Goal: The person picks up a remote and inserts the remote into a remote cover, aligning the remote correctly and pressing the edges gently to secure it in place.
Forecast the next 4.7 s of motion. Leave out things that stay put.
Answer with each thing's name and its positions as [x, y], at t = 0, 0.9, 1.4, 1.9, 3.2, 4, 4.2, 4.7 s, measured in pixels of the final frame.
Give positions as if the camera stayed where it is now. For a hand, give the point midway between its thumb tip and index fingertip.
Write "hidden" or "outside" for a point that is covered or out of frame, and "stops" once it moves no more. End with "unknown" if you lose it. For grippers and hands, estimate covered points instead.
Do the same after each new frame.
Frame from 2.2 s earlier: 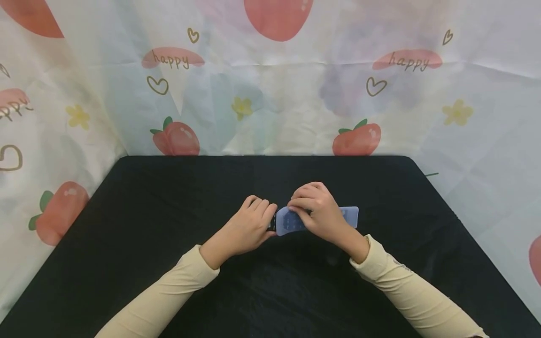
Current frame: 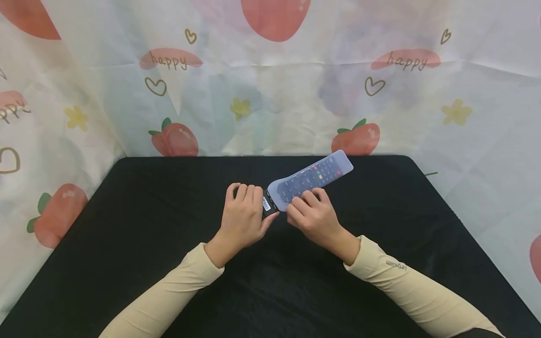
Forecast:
black remote control: [298, 186] [302, 195] [302, 198] [302, 217] [302, 217] [293, 220] [293, 219] [289, 213]
translucent blue silicone remote cover: [310, 179] [315, 191] [314, 196] [315, 216] [315, 217] [309, 219] [309, 218] [301, 212]
left hand: [278, 202] [279, 208] [281, 207] [279, 219] [279, 217] [276, 219] [275, 220] [270, 216]
right hand: [302, 206] [293, 218] [299, 196] [293, 205] [292, 204] [301, 208] stops

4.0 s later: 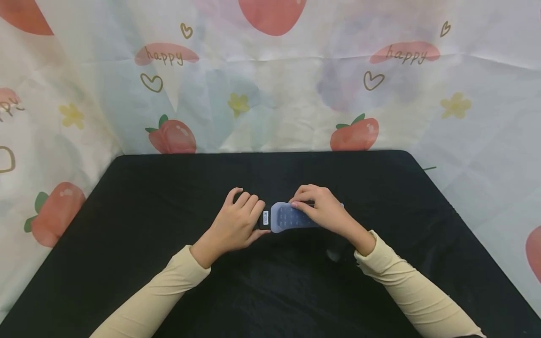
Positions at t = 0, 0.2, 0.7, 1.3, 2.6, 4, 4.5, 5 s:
black remote control: [292, 217] [292, 216] [288, 210] [290, 212] [300, 206] [298, 202] stops
translucent blue silicone remote cover: [308, 216] [308, 215] [299, 209] [301, 211] [309, 204] [309, 202] [308, 200] [308, 195]
left hand: [275, 216] [274, 216] [269, 213] [272, 215] [277, 211] [276, 207] [276, 202] [272, 200]
right hand: [300, 205] [298, 204] [299, 201] [304, 201] [304, 206] [310, 200] [312, 199] [311, 193]

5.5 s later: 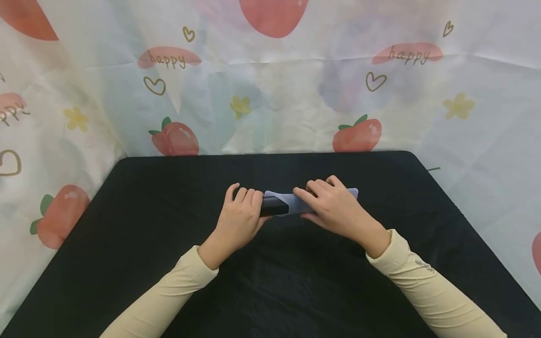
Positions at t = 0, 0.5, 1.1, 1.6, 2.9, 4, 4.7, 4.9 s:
black remote control: [301, 202] [302, 203] [304, 198] [306, 197] [303, 214] [296, 207] stops
translucent blue silicone remote cover: [311, 200] [313, 201] [316, 197] [320, 195] [315, 214] [307, 205] stops
left hand: [275, 204] [279, 210] [280, 204] [283, 202] [285, 215] [276, 212] stops
right hand: [308, 204] [311, 202] [300, 212] [297, 213] [302, 204] [323, 200] [339, 199] [336, 203]

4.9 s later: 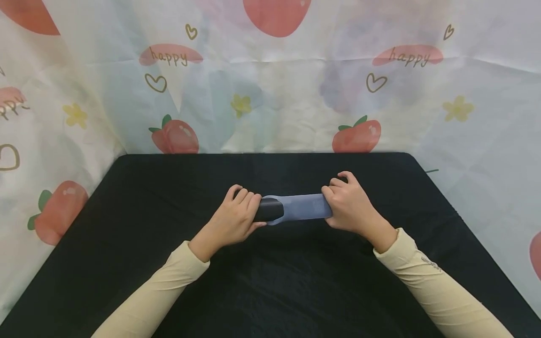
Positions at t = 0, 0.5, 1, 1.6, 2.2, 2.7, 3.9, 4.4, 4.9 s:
black remote control: [295, 207] [292, 207] [290, 208] [288, 209] [288, 212] [289, 214] [285, 217] [285, 218] [286, 212]
translucent blue silicone remote cover: [305, 207] [301, 207] [299, 208] [298, 209] [298, 212] [300, 214] [297, 217] [296, 218] [296, 212]
right hand: [336, 203] [328, 205] [324, 207] [306, 209] [301, 213] [297, 215] [312, 215] [306, 217] [306, 210]

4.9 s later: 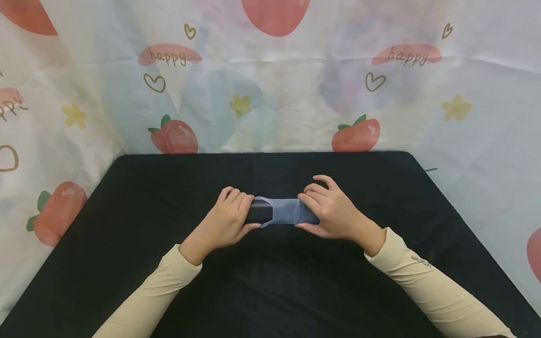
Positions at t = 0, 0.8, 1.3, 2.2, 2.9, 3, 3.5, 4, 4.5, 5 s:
black remote control: [286, 211] [294, 223] [301, 223] [297, 201] [300, 205] [298, 207] [298, 205] [294, 208] [292, 211] [298, 205]
translucent blue silicone remote cover: [296, 211] [301, 222] [306, 222] [301, 202] [302, 206] [302, 208] [303, 205] [301, 208] [298, 211] [304, 205]
left hand: [266, 212] [273, 218] [268, 208] [273, 201] [273, 211] [274, 212] [268, 209] [271, 208] [275, 211] [274, 205]
right hand: [306, 209] [314, 218] [323, 216] [318, 203] [320, 206] [320, 205] [318, 201] [312, 206] [303, 210] [311, 202]

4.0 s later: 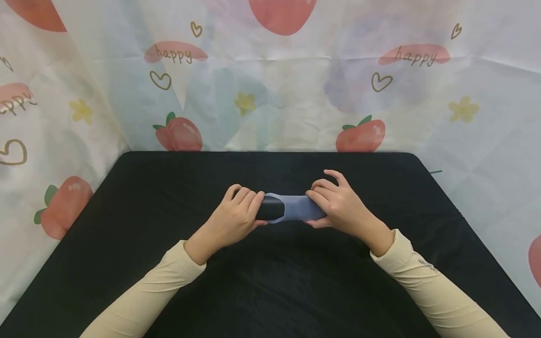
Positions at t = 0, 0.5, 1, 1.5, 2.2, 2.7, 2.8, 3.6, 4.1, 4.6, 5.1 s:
black remote control: [298, 207] [296, 211] [301, 205] [305, 203] [302, 194] [304, 199] [305, 200] [303, 211] [308, 212] stops
translucent blue silicone remote cover: [304, 207] [302, 211] [307, 205] [308, 204] [304, 195] [305, 200] [306, 201] [304, 211] [307, 212] stops
left hand: [275, 207] [278, 210] [278, 204] [280, 204] [278, 199] [282, 203] [281, 205] [273, 220] [269, 225] [274, 231] [270, 224]

